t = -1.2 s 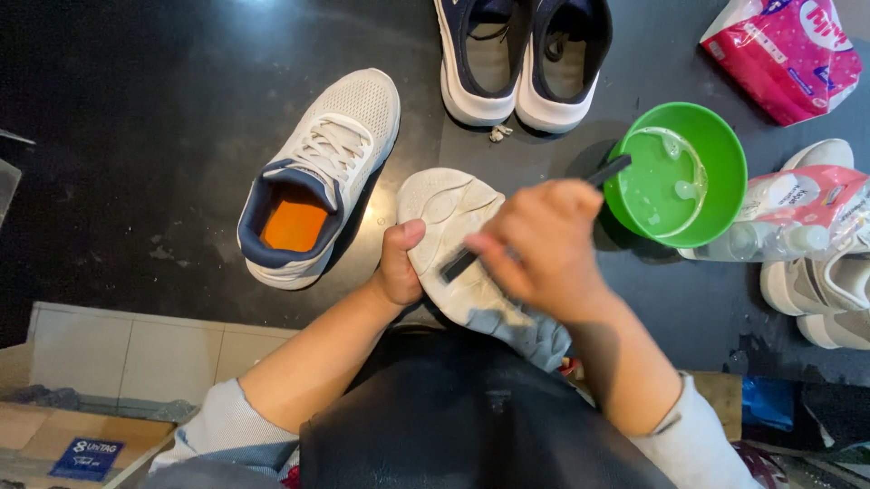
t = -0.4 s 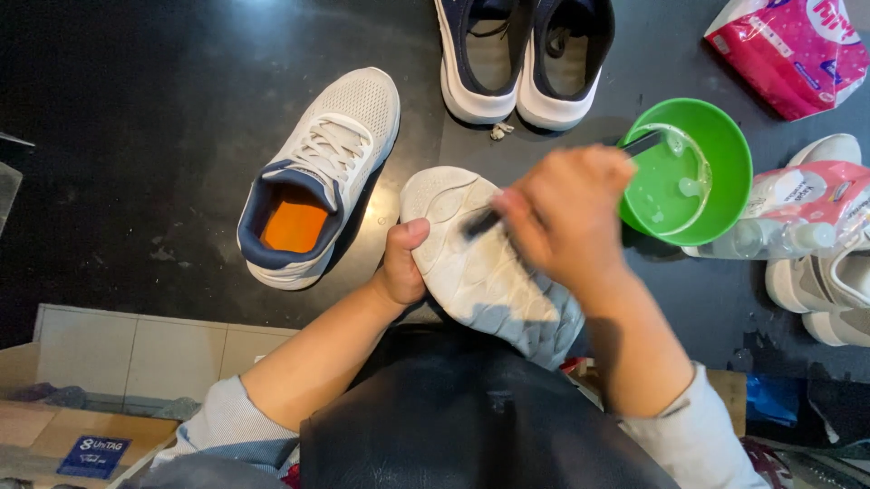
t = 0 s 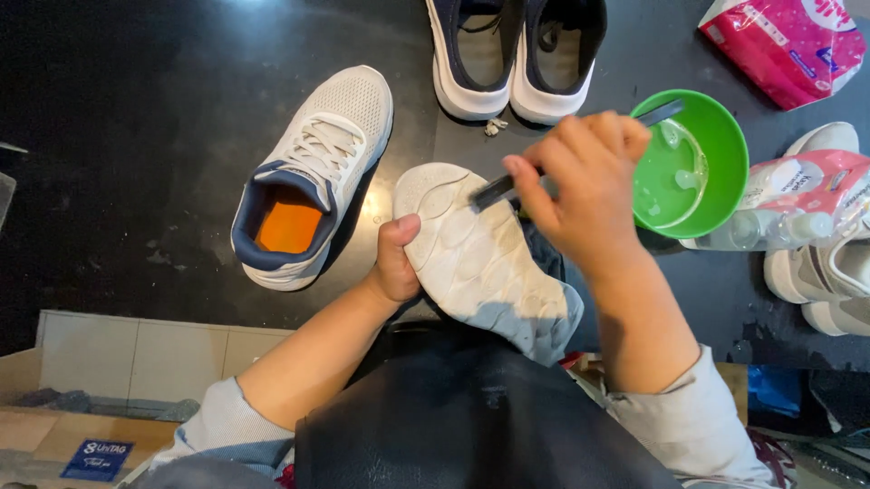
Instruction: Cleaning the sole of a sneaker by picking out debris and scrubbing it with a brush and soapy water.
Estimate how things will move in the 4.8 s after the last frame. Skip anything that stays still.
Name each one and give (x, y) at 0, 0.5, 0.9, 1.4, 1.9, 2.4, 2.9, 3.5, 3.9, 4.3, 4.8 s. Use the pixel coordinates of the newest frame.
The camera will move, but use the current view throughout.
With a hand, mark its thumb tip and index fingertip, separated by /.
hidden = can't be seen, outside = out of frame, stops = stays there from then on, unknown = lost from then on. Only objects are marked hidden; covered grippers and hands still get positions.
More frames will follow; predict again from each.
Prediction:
sneaker with white patterned sole: (483, 261) (469, 265) (461, 264) (480, 261) (479, 260) (476, 259) (482, 256) (474, 259) (474, 256) (475, 256) (466, 258)
black toothbrush: (576, 153) (527, 197) (514, 222) (566, 175) (552, 208) (519, 217) (575, 149) (530, 191) (562, 199) (586, 197) (533, 247)
left hand: (421, 216)/(457, 187) (403, 214)/(454, 186) (402, 215)/(459, 180) (414, 211)/(459, 175) (408, 207)/(454, 182) (413, 193)/(463, 176) (410, 197)/(457, 174) (402, 204)/(453, 175) (401, 201)/(445, 174) stops
right hand: (508, 162)/(531, 174) (456, 222)/(486, 228) (447, 254)/(470, 258) (503, 190)/(529, 201) (480, 236)/(510, 243) (455, 245)/(488, 245) (508, 171)/(534, 179) (466, 220)/(496, 226) (495, 222)/(528, 227) (522, 207)/(547, 219) (469, 272)/(503, 270)

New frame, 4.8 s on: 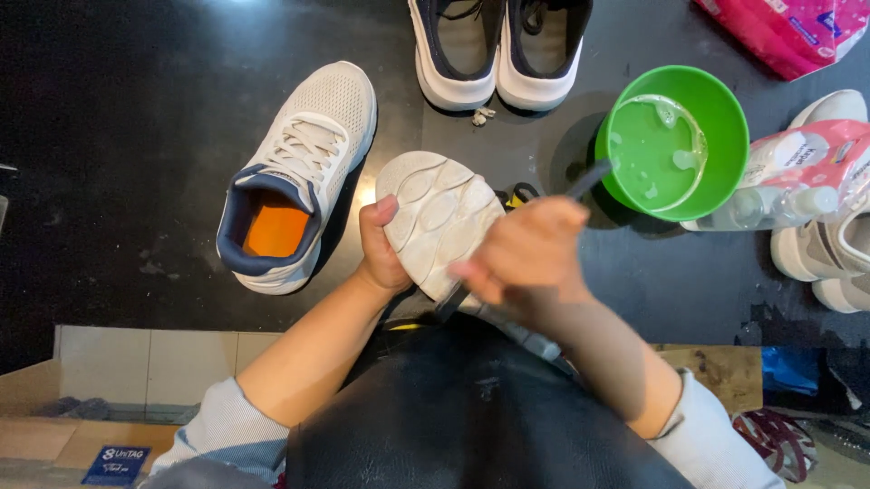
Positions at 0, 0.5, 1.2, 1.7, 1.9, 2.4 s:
black toothbrush: (525, 239) (534, 207) (531, 204) (562, 192) (530, 207) (565, 188)
left hand: (390, 196)/(436, 163) (392, 184)/(436, 157) (393, 177)/(432, 156) stops
right hand: (460, 268)/(496, 264) (475, 215)/(509, 234) (470, 204)/(506, 229) (505, 176)/(537, 215) (472, 201)/(504, 231) (504, 173)/(538, 210)

